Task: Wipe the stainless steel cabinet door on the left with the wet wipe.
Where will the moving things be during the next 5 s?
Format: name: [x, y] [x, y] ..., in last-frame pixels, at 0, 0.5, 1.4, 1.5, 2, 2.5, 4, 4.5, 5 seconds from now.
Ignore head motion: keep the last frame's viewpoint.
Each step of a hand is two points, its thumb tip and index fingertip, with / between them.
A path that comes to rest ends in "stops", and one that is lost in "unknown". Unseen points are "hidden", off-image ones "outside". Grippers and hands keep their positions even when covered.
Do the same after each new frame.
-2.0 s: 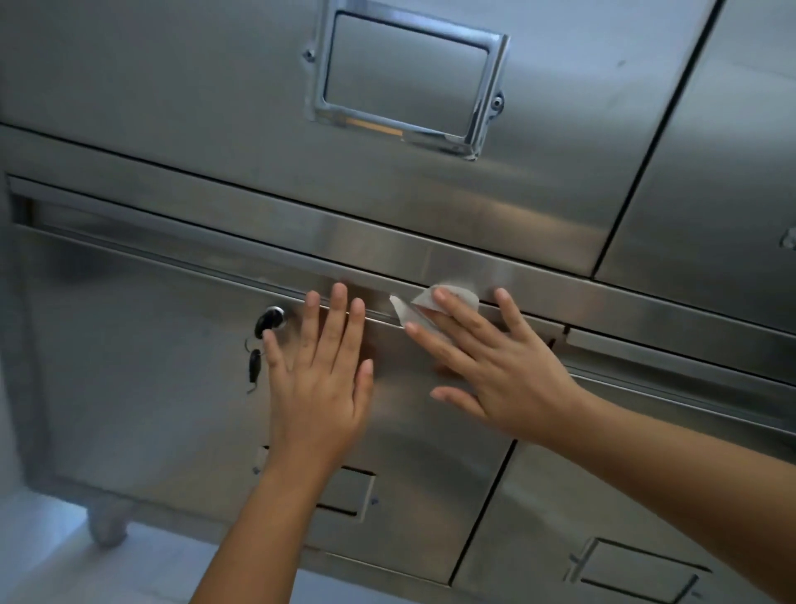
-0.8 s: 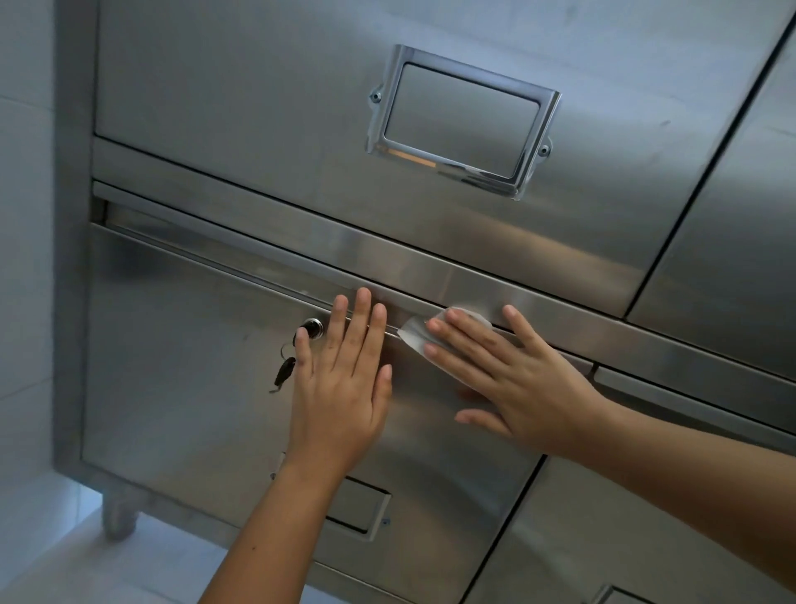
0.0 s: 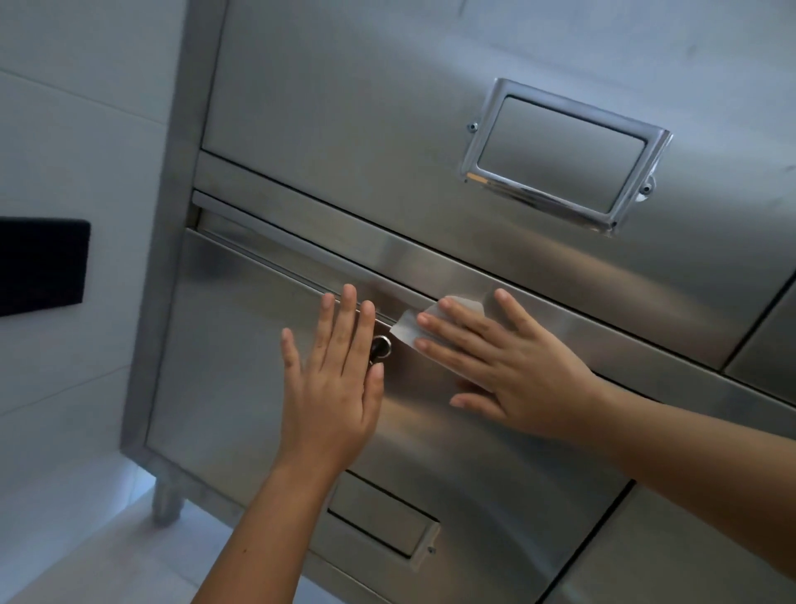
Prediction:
white wet wipe: [439, 331] [377, 282] [239, 235] [217, 228] [189, 220] [227, 241] [475, 358] [554, 400] [594, 424]
left hand: [374, 356]/[357, 294] [308, 342]/[287, 288] [211, 320]/[171, 272] [193, 318]/[150, 270] [168, 316]/[125, 269] [193, 312]/[149, 258] [435, 360]/[419, 302] [510, 403]/[498, 343] [523, 415]/[518, 350]
right hand: [455, 384]/[431, 326] [388, 325]/[368, 280] [250, 276]/[207, 231] [224, 266]/[186, 219] [196, 253]/[160, 203] [238, 270]/[201, 229] [500, 384]/[467, 341] [575, 426]/[538, 379] [624, 448]/[580, 405]

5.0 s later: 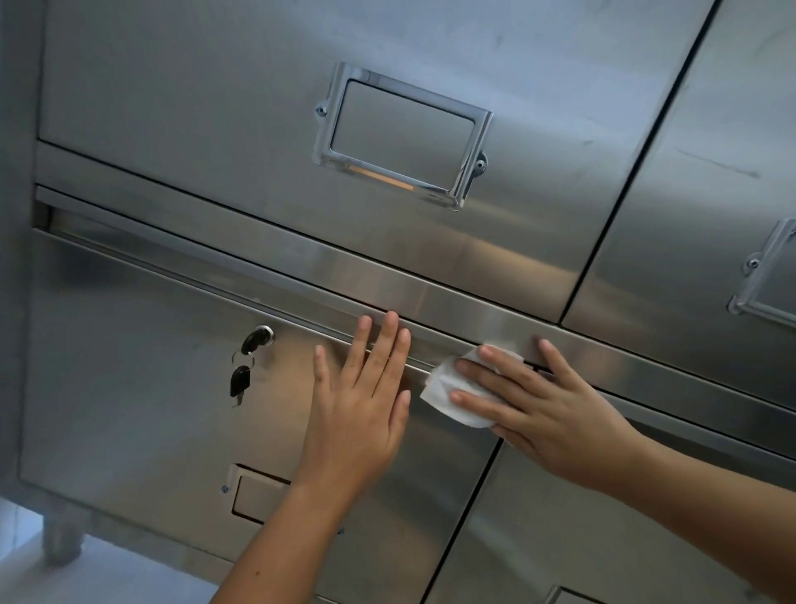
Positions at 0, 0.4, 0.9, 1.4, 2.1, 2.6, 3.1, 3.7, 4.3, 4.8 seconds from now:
white wet wipe: [470, 386] [462, 385] [466, 382] [447, 372] [466, 360] [463, 375] [462, 387] [440, 399] [499, 206] outside
left hand: [403, 385]/[395, 325] [388, 379]/[382, 319] [384, 375]/[377, 315] [387, 366]/[377, 303] [394, 362]/[379, 300] [394, 361]/[383, 297] [396, 367]/[385, 305] [391, 373]/[378, 310] [464, 172]/[435, 102] outside
right hand: [496, 404]/[457, 370] [484, 404]/[450, 370] [488, 401]/[451, 369] [472, 388]/[434, 359] [518, 381]/[462, 342] [498, 392]/[470, 370] [487, 396]/[460, 387] [461, 397]/[447, 402] [481, 188]/[467, 177] outside

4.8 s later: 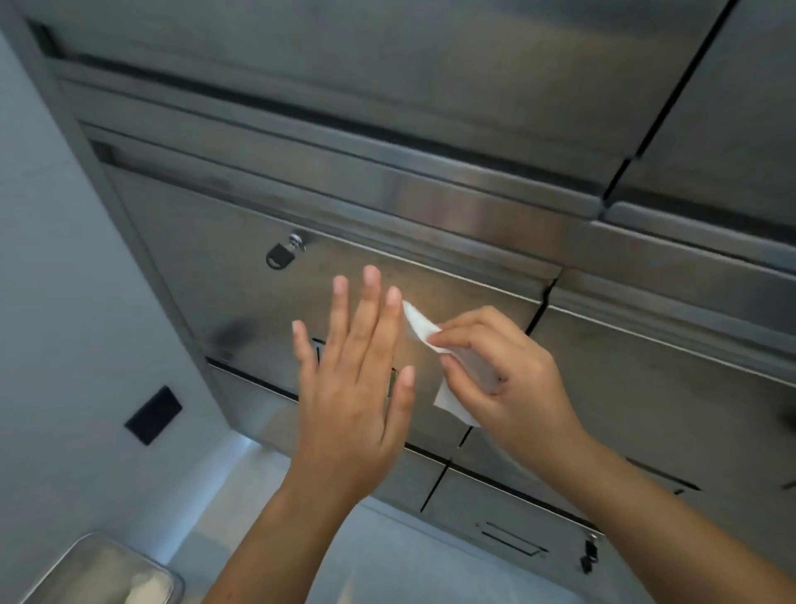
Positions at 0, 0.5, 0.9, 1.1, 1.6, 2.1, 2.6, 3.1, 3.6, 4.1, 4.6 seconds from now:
white wet wipe: [450, 364] [744, 155] [788, 216] [759, 255] outside outside outside outside outside outside outside
left hand: [403, 356]/[383, 281] [643, 219]/[640, 86] [743, 255]/[744, 149] [687, 287]/[691, 200] [664, 301]/[662, 223] [794, 340]/[759, 271] outside outside outside outside outside
right hand: [440, 349]/[428, 340] outside/[764, 145] outside [781, 271]/[763, 228] [763, 345]/outside outside outside outside outside outside outside

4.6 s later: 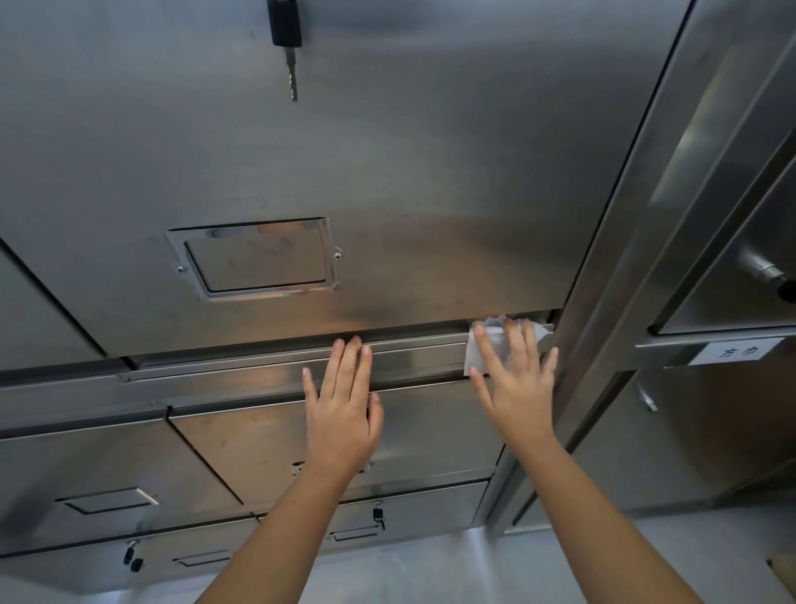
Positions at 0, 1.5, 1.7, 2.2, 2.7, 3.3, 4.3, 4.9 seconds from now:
white wet wipe: [504, 341] [445, 348] [410, 353] [292, 366] [220, 373] [222, 373] [137, 378] [177, 379]
left hand: [371, 390]/[364, 350] [342, 402]/[338, 354] [319, 403]/[314, 353] [214, 421]/[199, 365] [146, 415]/[127, 362] [158, 426]/[149, 371] [20, 447]/[8, 389] [32, 448]/[26, 386]
right hand: [475, 361]/[482, 326] [413, 376]/[424, 334] [376, 383]/[386, 339] [259, 417]/[265, 360] [175, 431]/[194, 369] [193, 423]/[195, 368] [70, 435]/[135, 383] [159, 419]/[172, 368]

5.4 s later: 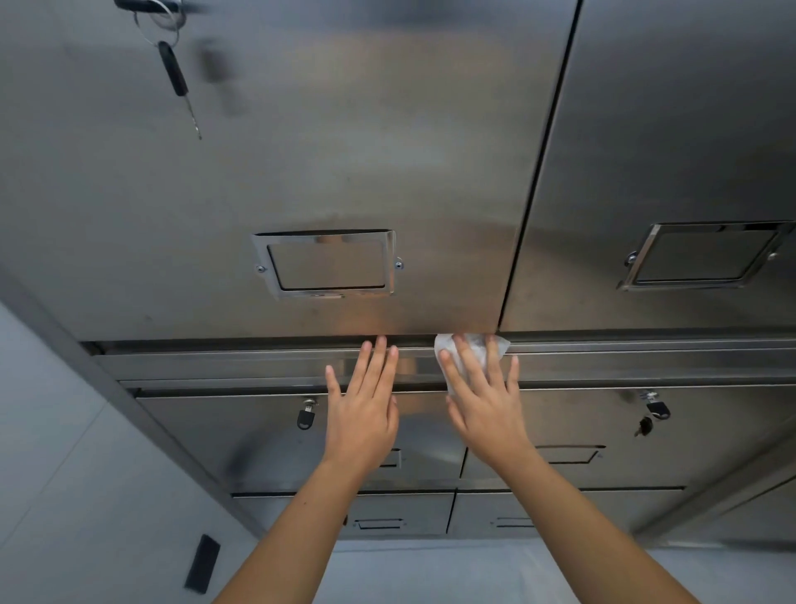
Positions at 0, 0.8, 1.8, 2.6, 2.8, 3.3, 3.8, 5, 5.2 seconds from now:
white wet wipe: [468, 354] [450, 349] [342, 349] [237, 349] [183, 351] [130, 354] [121, 351] [147, 352] [181, 352]
left hand: [388, 402]/[388, 349] [354, 404]/[348, 353] [243, 407]/[238, 354] [172, 411]/[165, 358] [151, 412]/[139, 362] [93, 408]/[76, 359] [74, 400]/[70, 361] [92, 390]/[93, 349] [131, 384]/[134, 342]
right hand: [454, 394]/[449, 348] [451, 401]/[436, 351] [353, 399]/[328, 351] [248, 403]/[227, 354] [202, 398]/[173, 353] [146, 394]/[114, 351] [137, 400]/[107, 358] [160, 394]/[128, 349] [201, 396]/[166, 350]

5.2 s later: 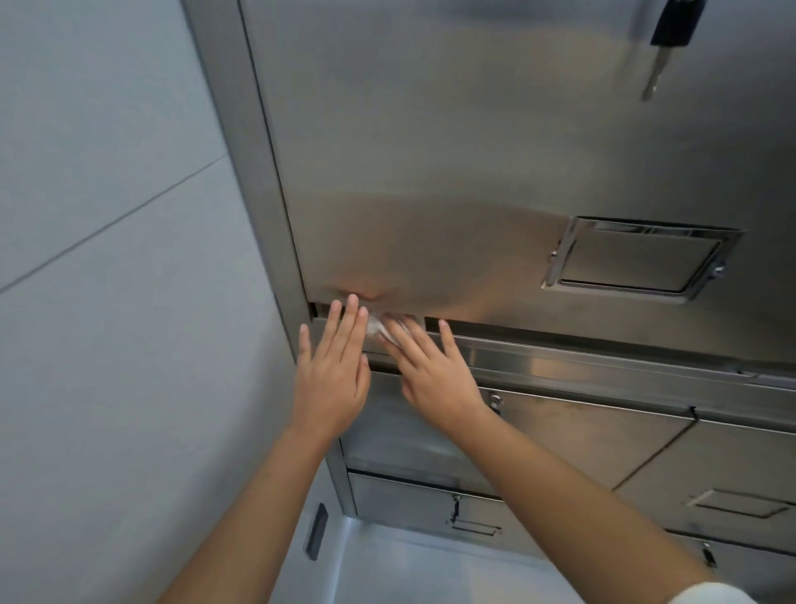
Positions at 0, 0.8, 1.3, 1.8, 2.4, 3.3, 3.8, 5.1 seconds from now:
white wet wipe: [393, 328] [565, 356] [621, 361] [688, 373] [691, 372] [696, 369] [696, 402] [653, 394]
left hand: [359, 354]/[357, 311] [490, 386]/[490, 342] [588, 401]/[584, 360] [622, 417]/[635, 361] [634, 414]/[628, 358] [633, 389]/[636, 347] [634, 404]/[636, 367] [619, 403]/[628, 364]
right hand: [406, 376]/[382, 323] [570, 403]/[556, 352] [619, 418]/[610, 358] [690, 429]/[680, 372] [686, 426]/[687, 369] [658, 386]/[682, 360] [642, 422]/[684, 392] [599, 426]/[636, 391]

